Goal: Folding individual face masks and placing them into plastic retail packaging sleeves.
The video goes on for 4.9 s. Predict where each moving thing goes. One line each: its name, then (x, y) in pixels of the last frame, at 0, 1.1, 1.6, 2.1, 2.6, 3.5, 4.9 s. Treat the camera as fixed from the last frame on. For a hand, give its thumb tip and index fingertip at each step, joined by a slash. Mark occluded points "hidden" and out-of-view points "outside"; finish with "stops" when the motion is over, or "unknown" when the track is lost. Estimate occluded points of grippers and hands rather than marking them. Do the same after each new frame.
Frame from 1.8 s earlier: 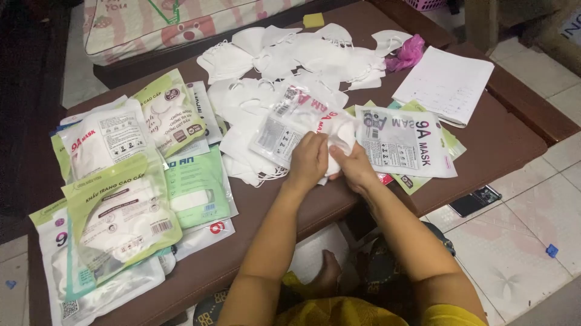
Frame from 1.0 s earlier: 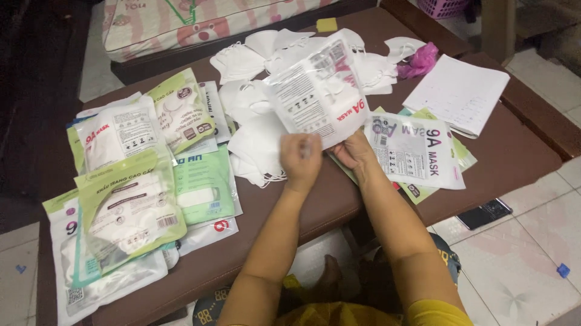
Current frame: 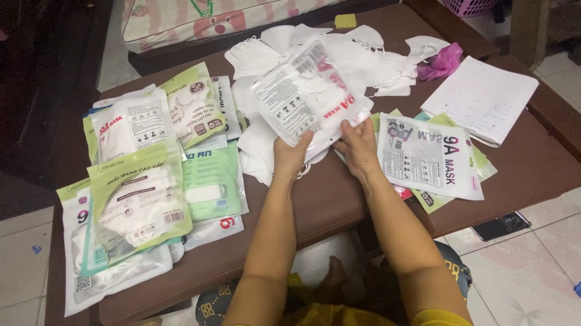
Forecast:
white 9A MASK pouch with red lettering: (313, 98) (342, 138) (336, 136) (329, 140) (359, 138) (208, 156) (185, 183)
light green mask pouch with barcode: (140, 199) (140, 199) (140, 199) (140, 199) (140, 199) (140, 199) (110, 216)
left hand: (315, 130)/(302, 125) (296, 124)/(310, 123) (317, 141)/(309, 136) (284, 114)/(289, 122) (308, 130)/(314, 130) (354, 230)/(349, 225) (126, 243)/(127, 212)
right hand: (341, 117)/(355, 108) (347, 146)/(358, 126) (348, 132)/(355, 125) (347, 124)/(351, 119) (377, 140)/(382, 127) (244, 131)/(253, 125) (194, 163)/(209, 146)

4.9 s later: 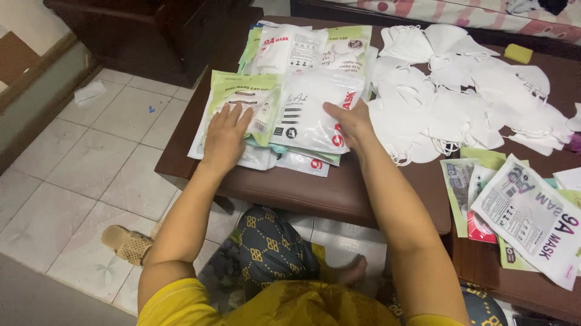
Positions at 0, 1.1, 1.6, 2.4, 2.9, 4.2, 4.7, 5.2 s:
stack of folded white masks: hidden (373, 120) (407, 123) (411, 113) (412, 112) (421, 108) (413, 104) (410, 105)
left hand: (235, 134)/(250, 111) (400, 106)/(400, 100) (409, 109)/(407, 99) (388, 102)/(401, 95) (408, 85)/(408, 86) (415, 82)/(419, 87) (387, 94)/(374, 59) (389, 95)/(399, 83)
right hand: (320, 102)/(336, 96) (396, 136)/(398, 117) (432, 131)/(426, 124) (435, 140)/(436, 124) (498, 97)/(491, 92) (473, 94)/(470, 90) (439, 125)/(452, 112) (454, 113)/(460, 108)

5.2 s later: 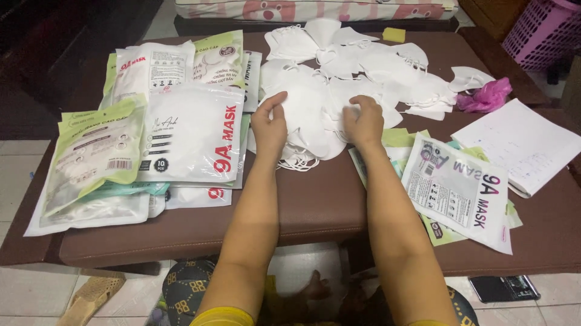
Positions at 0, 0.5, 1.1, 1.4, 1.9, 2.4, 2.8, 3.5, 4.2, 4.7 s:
white folded face mask: (350, 101) (350, 86) (316, 114) hidden hidden hidden hidden hidden hidden hidden
white folded face mask: hidden hidden hidden hidden hidden (350, 103) (351, 80) (301, 106) hidden hidden
white folded face mask: hidden hidden hidden hidden hidden hidden hidden hidden (352, 101) (378, 79)
left hand: (279, 106)/(285, 93) (278, 105)/(280, 94) (292, 97)/(289, 97) (278, 101)/(278, 99) (292, 96)/(292, 97) (273, 102)/(248, 77) (279, 110)/(289, 103) (278, 101)/(277, 103) (281, 103)/(283, 105) (281, 104)/(284, 106)
right hand: (348, 108)/(352, 103) (378, 84)/(376, 80) (338, 96)/(339, 87) (357, 86)/(359, 84) (337, 95)/(338, 95) (341, 122)/(344, 107) (373, 83)/(370, 84) (335, 115)/(346, 98) (336, 110)/(348, 90) (371, 87)/(374, 84)

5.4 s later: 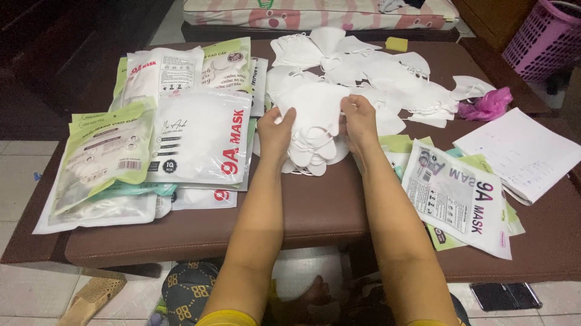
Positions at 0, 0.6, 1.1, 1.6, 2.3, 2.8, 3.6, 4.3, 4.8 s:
white folded face mask: hidden (361, 109) (370, 91) (323, 98) hidden hidden hidden hidden hidden
white folded face mask: hidden hidden hidden hidden hidden hidden (353, 110) (356, 79) (304, 102)
left hand: (297, 106)/(294, 106) (289, 110)/(287, 108) (289, 110)/(286, 109) (286, 103)/(287, 106) (285, 106)/(286, 107) (290, 109)/(291, 110) (289, 107)/(283, 107) (290, 106)/(286, 107) (296, 108)/(281, 99)
right hand: (343, 100)/(342, 101) (339, 127)/(341, 113) (382, 97)/(391, 81) (341, 99)/(343, 97) (372, 87)/(370, 93) (368, 96)/(360, 100) (339, 135)/(342, 118) (366, 93)/(366, 87) (300, 132)/(301, 129)

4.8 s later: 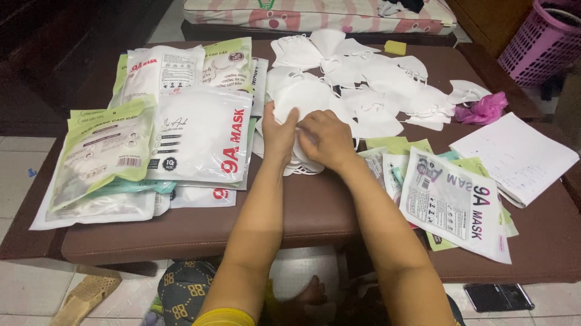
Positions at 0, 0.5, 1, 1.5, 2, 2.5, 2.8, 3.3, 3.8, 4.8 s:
stack of folded white masks: (304, 109) (290, 97) (292, 101) (296, 104) (295, 111) (304, 113) (290, 104) (292, 105) (307, 117) (296, 115)
white folded face mask: hidden hidden hidden (336, 112) (340, 100) (307, 109) hidden hidden hidden hidden
left hand: (296, 108)/(282, 99) (267, 107)/(281, 101) (267, 108)/(274, 95) (271, 111)/(275, 97) (287, 101)/(286, 102) (293, 104)/(292, 108) (274, 96)/(267, 97) (277, 102)/(270, 100) (288, 103)/(294, 94) (281, 112)/(284, 104)
right hand: (300, 131)/(301, 129) (307, 134)/(320, 119) (341, 117)/(346, 117) (335, 119)/(341, 115) (354, 97)/(361, 103) (333, 105)/(334, 107) (332, 125)/(349, 111) (374, 101)/(378, 98) (331, 114)/(336, 102) (363, 103)/(369, 101)

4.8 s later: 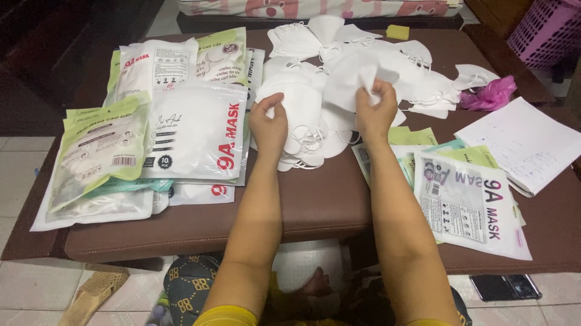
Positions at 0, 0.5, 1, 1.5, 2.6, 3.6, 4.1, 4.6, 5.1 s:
stack of folded white masks: (292, 107) (301, 98) (290, 94) (287, 96) (299, 104) (292, 100) (295, 100) (292, 99) (289, 102)
white folded face mask: (356, 80) (310, 83) (292, 89) hidden hidden hidden hidden hidden hidden
white folded face mask: hidden hidden hidden hidden hidden hidden hidden (338, 113) (346, 95)
left hand: (277, 104)/(280, 96) (298, 93)/(288, 86) (264, 83)/(262, 82) (266, 84)/(260, 83) (290, 94)/(282, 97) (283, 91)/(276, 91) stops
right hand: (363, 92)/(369, 89) (332, 85)/(333, 87) (332, 125)/(332, 125) (334, 111)/(342, 106) (339, 96)/(337, 94) (344, 94)/(349, 88) (337, 98)/(344, 91) (348, 108)/(354, 100) (366, 88)/(374, 82)

